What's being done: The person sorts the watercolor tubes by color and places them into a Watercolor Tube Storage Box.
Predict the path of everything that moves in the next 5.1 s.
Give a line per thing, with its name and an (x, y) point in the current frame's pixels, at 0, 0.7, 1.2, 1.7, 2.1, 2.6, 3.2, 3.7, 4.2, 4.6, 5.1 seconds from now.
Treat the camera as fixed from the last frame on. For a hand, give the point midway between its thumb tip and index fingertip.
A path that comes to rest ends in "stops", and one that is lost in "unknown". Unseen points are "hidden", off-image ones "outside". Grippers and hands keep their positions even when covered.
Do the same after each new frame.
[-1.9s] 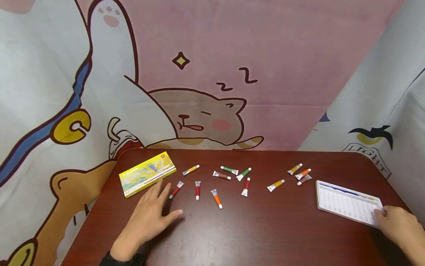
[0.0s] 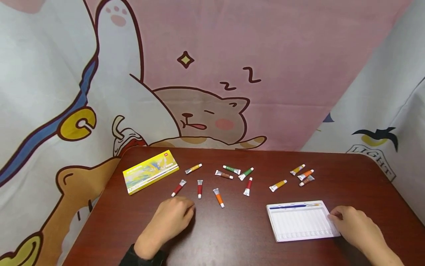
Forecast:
white paint tube tray: (302, 221) (281, 217) (276, 218) (269, 220) (263, 222) (252, 225) (243, 224) (242, 220) (240, 217) stops
left hand: (188, 214) (197, 216) (200, 219) (204, 222) (209, 224) (216, 232) (210, 227) (209, 221) (208, 218) (208, 217) (200, 202)
right hand: (333, 222) (311, 220) (305, 220) (299, 223) (293, 225) (283, 227) (275, 227) (271, 222) stops

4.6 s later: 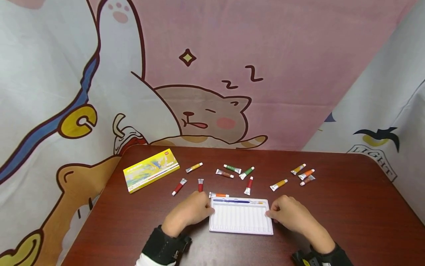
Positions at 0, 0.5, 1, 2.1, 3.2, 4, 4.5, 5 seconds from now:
red paint tube: (179, 187) (179, 187) (181, 185) (186, 192) (210, 211) (215, 211) stops
left hand: (209, 216) (201, 201) (184, 184) (185, 198) (209, 214) (212, 217) (215, 219) (214, 224)

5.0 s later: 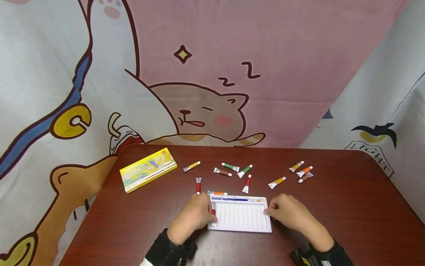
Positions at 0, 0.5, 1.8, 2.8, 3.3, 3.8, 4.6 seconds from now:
left hand: (213, 223) (212, 222) (210, 219) (197, 188) (197, 192) (200, 194) (205, 198)

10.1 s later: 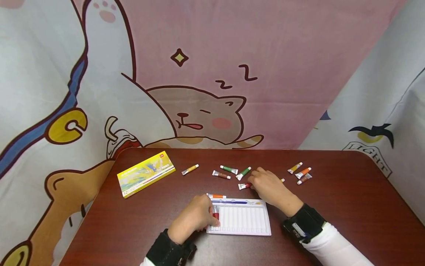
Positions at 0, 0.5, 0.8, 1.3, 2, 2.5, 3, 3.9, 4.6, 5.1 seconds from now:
red paint tube: (247, 185) (247, 183) (243, 190) (240, 198) (230, 197) (222, 207) (221, 212) (222, 215) stops
left hand: (214, 227) (218, 219) (229, 205) (240, 204) (233, 201) (219, 213) (217, 219) (220, 225) stops
right hand: (250, 187) (250, 189) (245, 196) (240, 206) (263, 204) (272, 218) (269, 219) stops

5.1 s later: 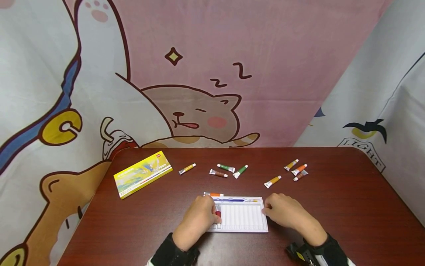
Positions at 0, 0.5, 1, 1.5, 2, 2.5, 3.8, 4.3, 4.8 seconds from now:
yellow paint tube: (187, 168) (187, 168) (187, 168) (187, 168) (187, 168) (187, 168) (189, 167) (192, 171) (194, 175)
left hand: (216, 223) (216, 224) (216, 223) (216, 223) (217, 223) (217, 223) (186, 173) unknown

